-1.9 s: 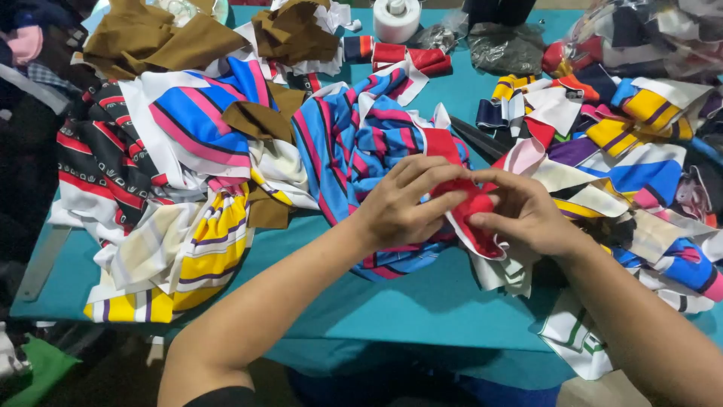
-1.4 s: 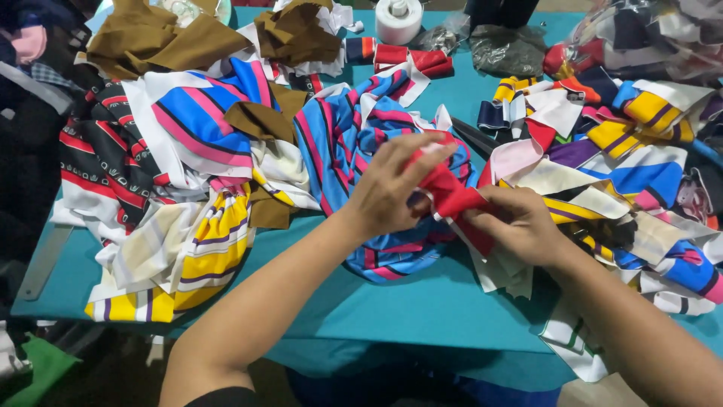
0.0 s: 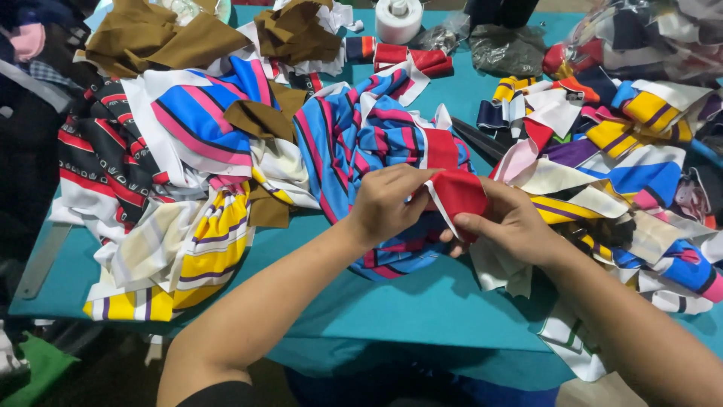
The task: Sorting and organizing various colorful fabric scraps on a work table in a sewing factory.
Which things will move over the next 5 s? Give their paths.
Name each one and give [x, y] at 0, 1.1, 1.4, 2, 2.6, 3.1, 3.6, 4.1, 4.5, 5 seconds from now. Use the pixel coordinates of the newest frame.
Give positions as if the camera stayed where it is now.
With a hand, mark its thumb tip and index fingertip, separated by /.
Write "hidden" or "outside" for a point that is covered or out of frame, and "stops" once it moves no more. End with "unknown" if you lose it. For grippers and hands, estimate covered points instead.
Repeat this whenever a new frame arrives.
red fabric strip with white edging: [458, 197] [466, 211] [430, 181] [429, 170] [444, 209] [428, 162] [457, 193] [426, 186] [432, 184] [435, 188]
left hand: [425, 179]/[444, 169] [449, 196]/[465, 192] [381, 150]/[415, 131] [386, 144]/[410, 122] [448, 217]/[475, 182] [352, 117]/[370, 99] [425, 212]/[466, 158] [394, 164]/[432, 161] [423, 188]/[431, 183] [427, 202]/[431, 198]
right hand: [452, 220]/[438, 184] [467, 212]/[458, 164] [462, 206]/[452, 201] [452, 213]/[451, 159] [439, 233]/[429, 212] [474, 219]/[475, 204] [466, 198]/[446, 182] [444, 217]/[435, 207] [454, 205]/[449, 186] [452, 207]/[445, 193]

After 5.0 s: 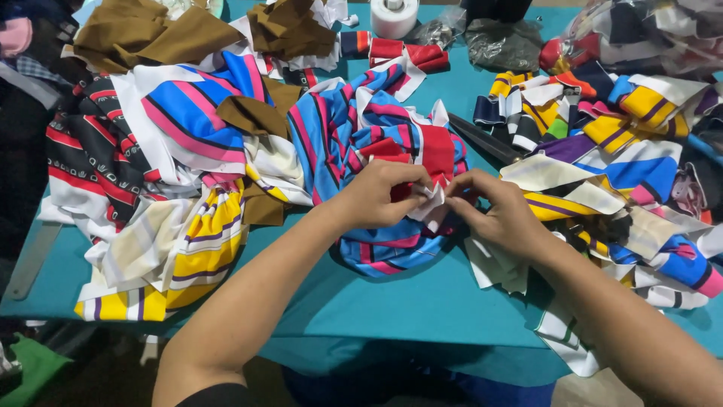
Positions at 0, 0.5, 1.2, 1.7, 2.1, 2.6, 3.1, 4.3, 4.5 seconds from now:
red fabric strip with white edging: [432, 184] [431, 172] [426, 174] [426, 164] [434, 190] [434, 200] [447, 188] [449, 193] [462, 199]
left hand: [424, 198]/[428, 194] [399, 148]/[407, 144] [386, 158]/[395, 158] [379, 143]/[382, 140] [430, 199]/[429, 196] [429, 203]/[427, 206] [444, 189]/[429, 195] [435, 185]/[432, 195] [451, 194]/[438, 201]
right hand: [449, 203]/[442, 189] [452, 202]/[451, 203] [454, 196]/[452, 191] [460, 182]/[455, 179] [444, 193]/[440, 189] [446, 199]/[439, 196] [455, 174]/[449, 173] [461, 186]/[457, 178] [465, 186]/[458, 183]

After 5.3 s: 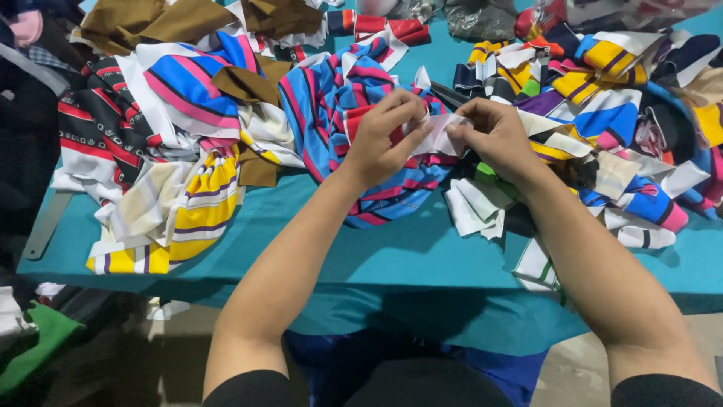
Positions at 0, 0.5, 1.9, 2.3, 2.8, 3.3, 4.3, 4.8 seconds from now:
red fabric strip with white edging: [438, 135] [436, 144] [464, 116] [417, 117] [423, 143] [452, 140] stops
left hand: [432, 124]/[421, 131] [439, 135]/[443, 134] [387, 155]/[380, 165] [311, 146]/[303, 155] [285, 159]/[284, 156] [340, 108]/[328, 106] [351, 107]/[343, 100] [353, 110]/[349, 100]
right hand: [446, 128]/[449, 123] [441, 135]/[437, 129] [605, 58]/[595, 55] [566, 52]/[562, 39] [585, 107]/[577, 85] [597, 92]/[578, 81] [558, 97]/[563, 77] [549, 116]/[571, 104]

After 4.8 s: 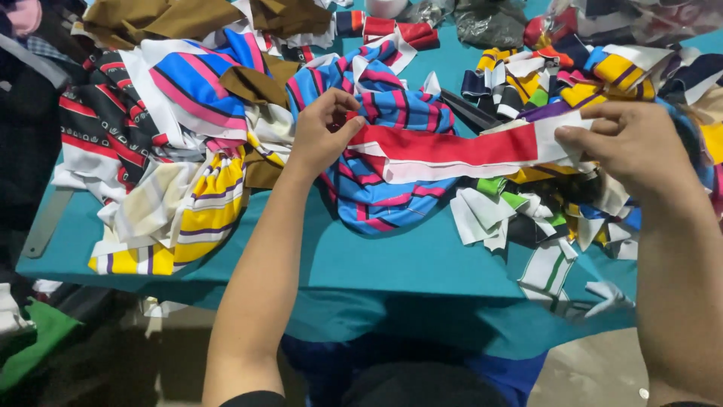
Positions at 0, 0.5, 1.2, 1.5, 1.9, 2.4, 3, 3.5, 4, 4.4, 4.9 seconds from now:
red fabric strip with white edging: [463, 153] [475, 155] [510, 152] [456, 160] [400, 165] stops
white fabric strip with green stripes: [550, 277] [550, 277] [550, 277] [550, 277] [550, 277] [532, 204] [525, 220] [553, 209] [619, 175] [629, 166] [686, 66]
left hand: [362, 119]/[359, 108] [340, 146]/[339, 140] [431, 177]/[439, 165] [433, 162]/[431, 120] [524, 268]/[533, 253] [519, 92]/[516, 103] [504, 173]/[492, 104] [548, 160]/[567, 149] [598, 176]/[607, 160] [605, 167]/[615, 134] [472, 177]/[489, 162]
right hand: [556, 132]/[578, 121] [611, 146]/[629, 135] [632, 101]/[641, 94] [486, 135]/[472, 119] [548, 212]/[553, 214] [533, 178]/[542, 111] [512, 153]/[500, 138] [622, 193]/[668, 143] [638, 177]/[643, 150] [635, 171]/[623, 148] [624, 106]/[635, 56]

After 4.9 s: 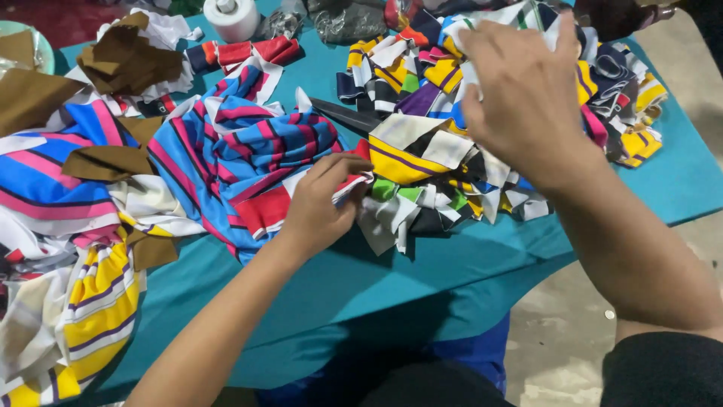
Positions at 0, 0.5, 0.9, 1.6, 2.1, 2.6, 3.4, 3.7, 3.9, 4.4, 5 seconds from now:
red fabric strip with white edging: [289, 192] [289, 192] [304, 189] [327, 177] [334, 166] [313, 177] [309, 180] [306, 183] [299, 178] [322, 172] [330, 162]
white fabric strip with green stripes: [508, 28] [486, 56] stops
left hand: [361, 189]/[371, 170] [249, 187]/[250, 183] [256, 181]/[253, 180] [298, 188]/[286, 184] [286, 178]/[285, 170] [276, 177]/[280, 163] [251, 208]/[245, 201] [251, 212]/[244, 193] [252, 193]/[232, 163] [296, 188]/[301, 171] [331, 169]/[315, 160]
right hand: [472, 80]/[462, 29] [354, 141]/[318, 140] [348, 162]/[353, 149] [364, 152]/[361, 146] [381, 134]/[373, 124] [340, 144]/[333, 123] [344, 144]/[341, 135] [344, 149]/[339, 136] [327, 162]/[326, 145] [307, 177]/[304, 198] [332, 153]/[331, 166]

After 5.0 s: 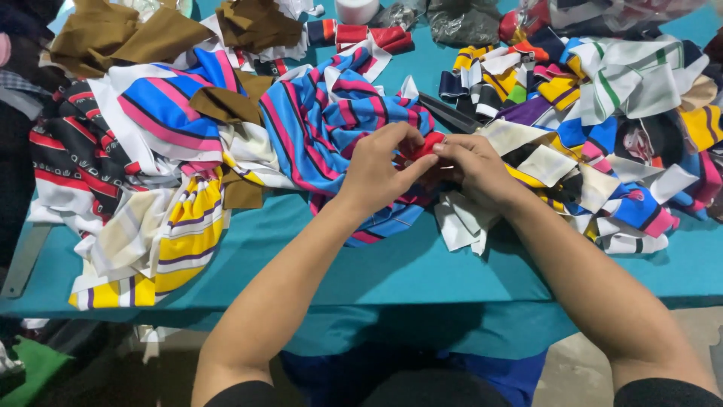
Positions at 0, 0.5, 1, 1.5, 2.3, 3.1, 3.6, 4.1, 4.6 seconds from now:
red fabric strip with white edging: [427, 151] [424, 153] [431, 154] [450, 175] [411, 134] [423, 154] [417, 157] [415, 156] [423, 159]
left hand: [435, 157]/[422, 145] [416, 144]/[419, 146] [426, 155]/[425, 144] [423, 181]/[454, 126] [370, 140]/[370, 136] [379, 173]/[380, 167] [385, 146]/[382, 116] [412, 153]/[417, 123] [408, 149]/[413, 126]
right hand: [434, 143]/[428, 156] [426, 143]/[420, 163] [432, 141]/[426, 159] [455, 167]/[450, 183] [471, 129]/[464, 130] [474, 128]/[480, 120] [446, 130]/[451, 131] [422, 140]/[428, 141] [425, 148]/[430, 145]

